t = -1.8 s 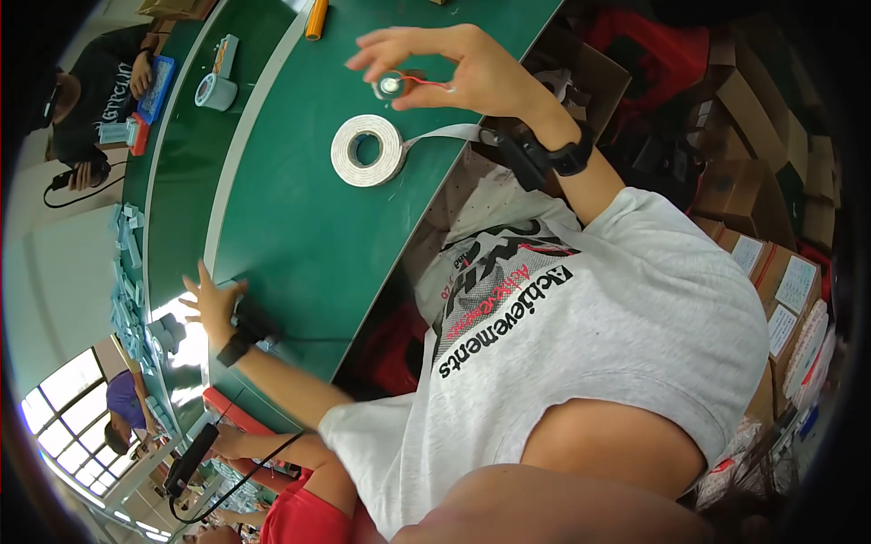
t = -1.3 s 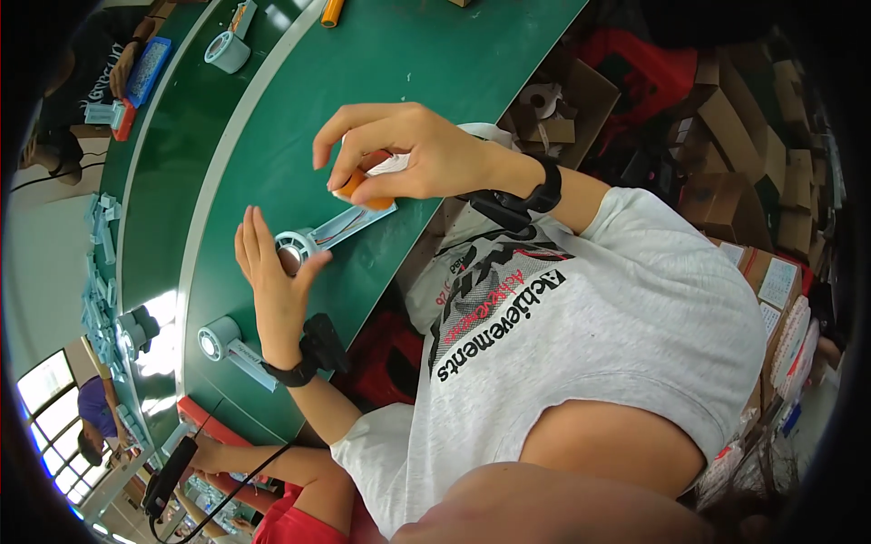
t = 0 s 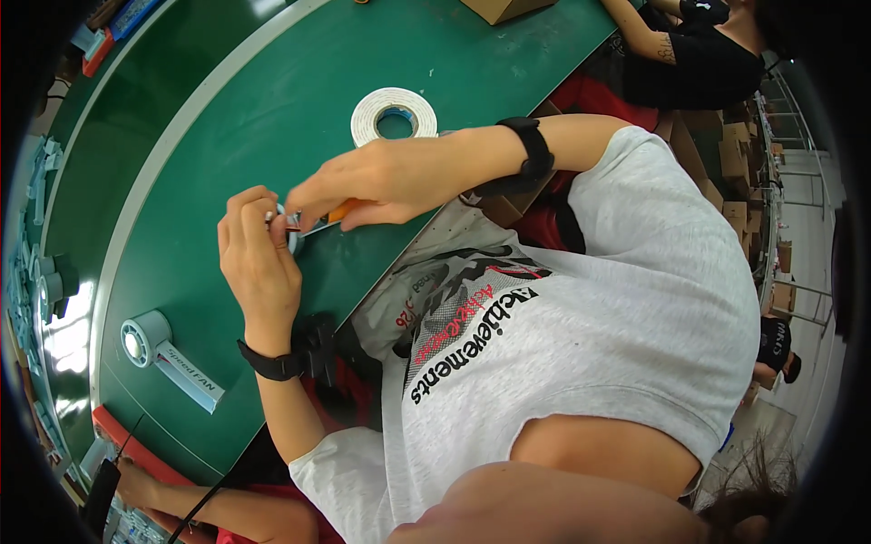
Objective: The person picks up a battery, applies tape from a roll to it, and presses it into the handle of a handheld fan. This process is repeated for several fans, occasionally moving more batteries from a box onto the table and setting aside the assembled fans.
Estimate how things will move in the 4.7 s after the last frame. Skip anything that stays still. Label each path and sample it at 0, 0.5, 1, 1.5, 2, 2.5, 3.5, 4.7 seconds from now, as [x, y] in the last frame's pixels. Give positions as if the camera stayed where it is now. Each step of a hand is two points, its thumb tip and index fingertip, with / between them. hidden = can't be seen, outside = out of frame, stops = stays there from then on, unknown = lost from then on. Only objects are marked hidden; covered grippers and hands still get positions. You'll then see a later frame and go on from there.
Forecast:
white double-sided tape roll: [395, 121] [395, 121] [395, 121] [395, 121] [395, 121] [395, 121] [248, 116] [359, 150]
light blue handheld fan: [302, 227] [306, 228] [299, 232] [300, 232] [309, 226] [245, 165] outside outside
orange battery with wires: [343, 211] [344, 205] [346, 200] [345, 195] [358, 192] [293, 138] outside outside
orange battery with wires: hidden hidden hidden hidden hidden outside [535, 175] [518, 28]
left hand: [278, 210]/[275, 208] [271, 216]/[268, 215] [263, 214]/[262, 216] [262, 216]/[261, 217] [267, 216]/[267, 214] [184, 215]/[196, 158] [206, 137]/[196, 106] [238, 162]/[211, 91]
right hand: [350, 230]/[308, 217] [380, 223]/[352, 207] [347, 228]/[311, 227] [349, 242]/[307, 223] [373, 244]/[321, 210] [363, 65]/[354, 59] [429, 203]/[428, 197] [405, 21]/[409, 7]

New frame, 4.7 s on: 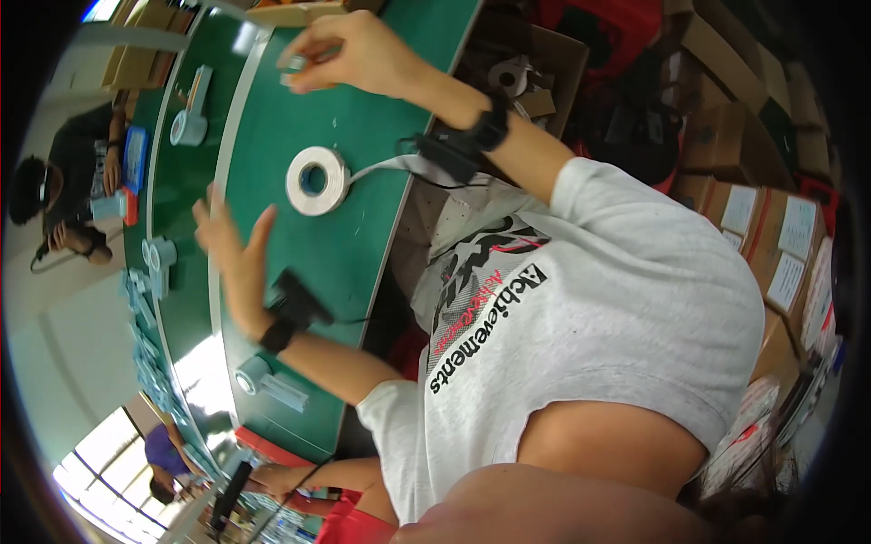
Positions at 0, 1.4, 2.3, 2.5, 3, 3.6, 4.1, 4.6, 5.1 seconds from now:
light blue handheld fan: [265, 382] [282, 328] [167, 212] [189, 82] outside stops
light blue handheld fan: [162, 261] [162, 261] [162, 261] [162, 261] [183, 181] [191, 191] [292, 358] [288, 338] [288, 338]
light blue handheld fan: [150, 264] [150, 264] [150, 264] [150, 264] [165, 178] [166, 192] [258, 375] [261, 352] [261, 352]
orange battery with wires: [310, 57] hidden [150, 211] [191, 63] outside outside outside hidden hidden
left hand: [270, 228]/[217, 197] [294, 285]/[293, 289] [221, 199]/[194, 182] [212, 115]/[189, 107] [196, 219]/[165, 209] [211, 220]/[187, 224] [302, 376]/[242, 379] outside outside
right hand: [296, 67]/[292, 50] [381, 304]/[322, 302] [418, 169]/[372, 136] [477, 67]/[452, 31] [375, 16]/outside outside outside unknown

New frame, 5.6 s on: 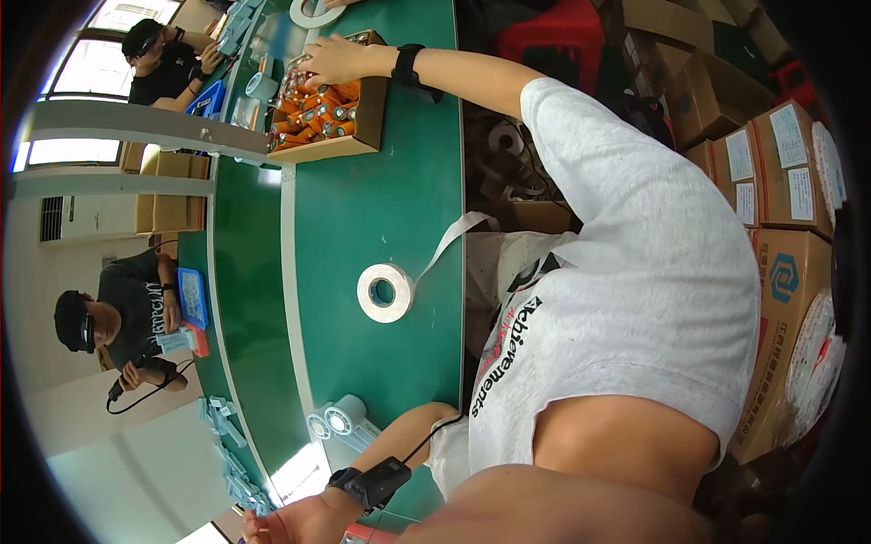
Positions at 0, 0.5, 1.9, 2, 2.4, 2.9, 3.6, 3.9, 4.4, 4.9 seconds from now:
white double-sided tape roll: [385, 292] [385, 292] [385, 292] [385, 292] [371, 317] [316, 408] [338, 382] [327, 356] [354, 311] [354, 311]
light blue handheld fan: [351, 420] [351, 420] [351, 420] [351, 420] [351, 420] [351, 420] [351, 420] [351, 420] [340, 410] [383, 392]
orange battery with wires: hidden hidden [374, 196] [375, 196] [372, 208] [405, 320] [342, 339] [317, 307] [396, 232] [400, 343]
bunch of orange batteries: hidden [311, 75] [320, 208] [325, 223] stops
left hand: [265, 541]/[209, 529] [237, 534]/[200, 524] [349, 222]/[293, 209] [346, 242]/[297, 225] [352, 300]/[334, 288] [309, 387]/[297, 386] [332, 366]/[303, 354] [334, 343]/[303, 341] [339, 396]/[314, 380] [378, 387]/[348, 378]
right hand: [307, 86]/[304, 72] [297, 67]/[299, 60] [365, 191]/[370, 171] [362, 194]/[367, 173] [359, 221]/[354, 225] [403, 341]/[404, 325] [328, 352]/[316, 346] [293, 278]/[280, 272] [404, 229]/[375, 225] [398, 330]/[370, 323]

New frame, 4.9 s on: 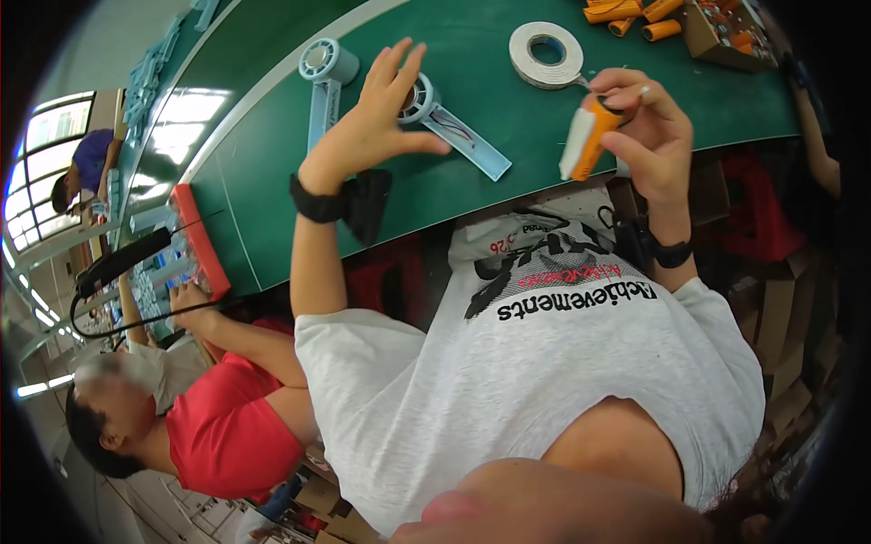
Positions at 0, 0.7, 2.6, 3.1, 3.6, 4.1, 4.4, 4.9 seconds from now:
white double-sided tape roll: [546, 54] [546, 54] [546, 54] [486, 36] [431, 57] [355, 50] [372, 58] [482, 12]
light blue handheld fan: [446, 125] [464, 113] outside hidden hidden hidden outside outside
orange battery with wires: [592, 137] hidden outside hidden hidden hidden outside outside
orange battery with wires: hidden hidden outside [637, 82] [645, 126] [561, 113] [591, 99] [531, 15]
left hand: [440, 116]/[432, 70] [456, 125]/[456, 114] outside [470, 23]/outside [413, 49]/[417, 24] [337, 44]/[332, 23] [350, 51]/[344, 25] [434, 18]/outside
right hand: [609, 132]/[617, 93] [504, 161]/[486, 143] [591, 12]/outside [617, 70]/[608, 49] [641, 75]/[602, 87] [515, 124]/[523, 127] [569, 76]/[552, 75] outside

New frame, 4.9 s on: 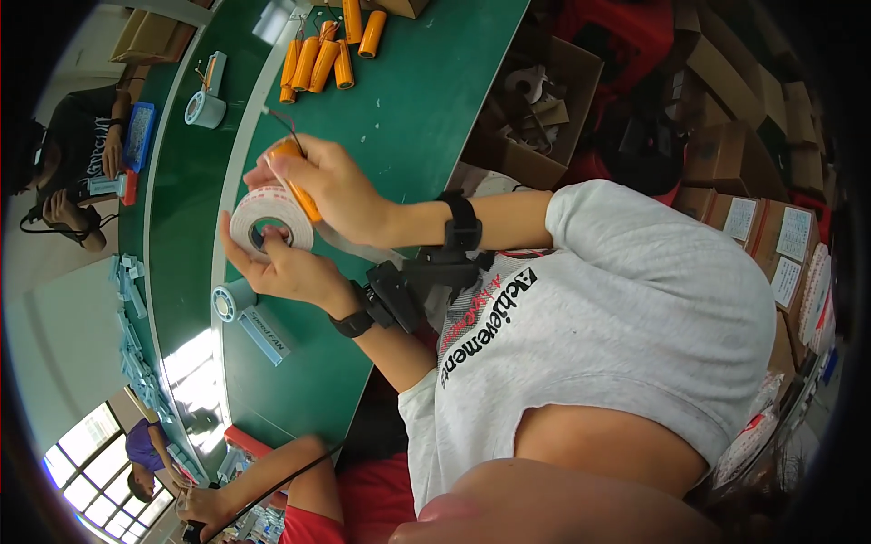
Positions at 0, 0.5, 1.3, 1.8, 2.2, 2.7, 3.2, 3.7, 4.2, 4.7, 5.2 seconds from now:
white double-sided tape roll: [271, 226] [353, 158] [353, 158] [353, 158] [353, 158] [353, 158] [353, 158] [353, 158] [360, 152] [324, 197] [264, 262]
light blue handheld fan: [248, 317] [248, 317] [316, 268] [316, 273] [307, 279] [278, 323] [295, 280] [163, 207] [258, 133] stops
orange battery with wires: [295, 180] [347, 40] [345, 241] hidden hidden hidden [326, 256] [160, 195] [181, 171] [226, 127] [226, 127]
orange battery with wires: hidden hidden hidden hidden hidden hidden hidden [380, 48] [369, 36] [378, 179] [403, 167]
left hand: [262, 235]/[223, 222] [344, 173]/[288, 156] [326, 281]/[304, 270] [327, 261]/[316, 259] [327, 260]/[320, 265] [304, 275]/[302, 282] [323, 275]/[302, 263] [177, 221]/[160, 222] [327, 153]/[328, 123] [289, 211]/[290, 183] [239, 269]/[226, 249]
right hand: [271, 159]/[260, 176] outside [341, 217]/[326, 222] [370, 229]/[349, 242] [393, 223]/[346, 243] [387, 273]/[328, 270] [399, 240]/[365, 229] [391, 43]/[389, 34] [376, 53]/[369, 45] [379, 212]/[379, 192] [385, 179]/[392, 180]

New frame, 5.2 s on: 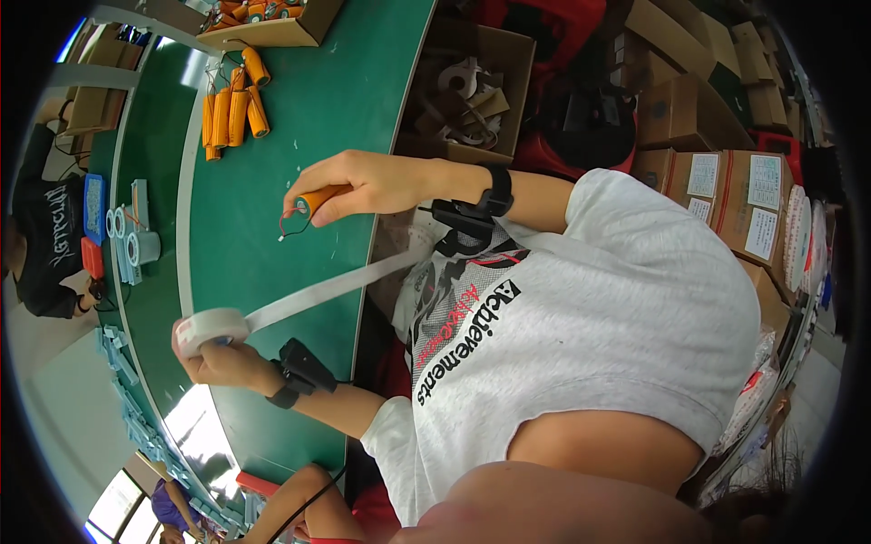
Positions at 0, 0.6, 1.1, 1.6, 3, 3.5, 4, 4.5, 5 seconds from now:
white double-sided tape roll: [211, 330] [239, 275] [250, 264] [251, 276] [292, 267] [310, 232] stops
light blue handheld fan: [125, 238] [125, 238] [125, 238] [125, 238] [125, 238] [125, 238] [180, 256] [324, 406] [334, 305]
light blue handheld fan: [113, 238] [113, 238] [113, 238] [113, 238] [113, 238] [113, 238] [157, 272] [252, 366] [266, 336]
orange battery with wires: [321, 201] [254, 243] [275, 228] [281, 225] outside [339, 118] [383, 119] [397, 232] [358, 256]
left hand: [199, 336]/[182, 318] [231, 287]/[208, 264] [240, 257]/[221, 240] [239, 268]/[212, 250] [283, 260]/[256, 240] [153, 159]/[100, 166] [198, 270]/[162, 286] [276, 304]/[233, 281] [340, 294]/[325, 278]
right hand: [304, 220]/[316, 217] [249, 256]/[242, 244] [261, 248]/[243, 202] [255, 239]/[239, 209] outside [331, 142]/[311, 111] [388, 145]/[366, 118] [387, 228]/[365, 209] [355, 258]/[327, 247]

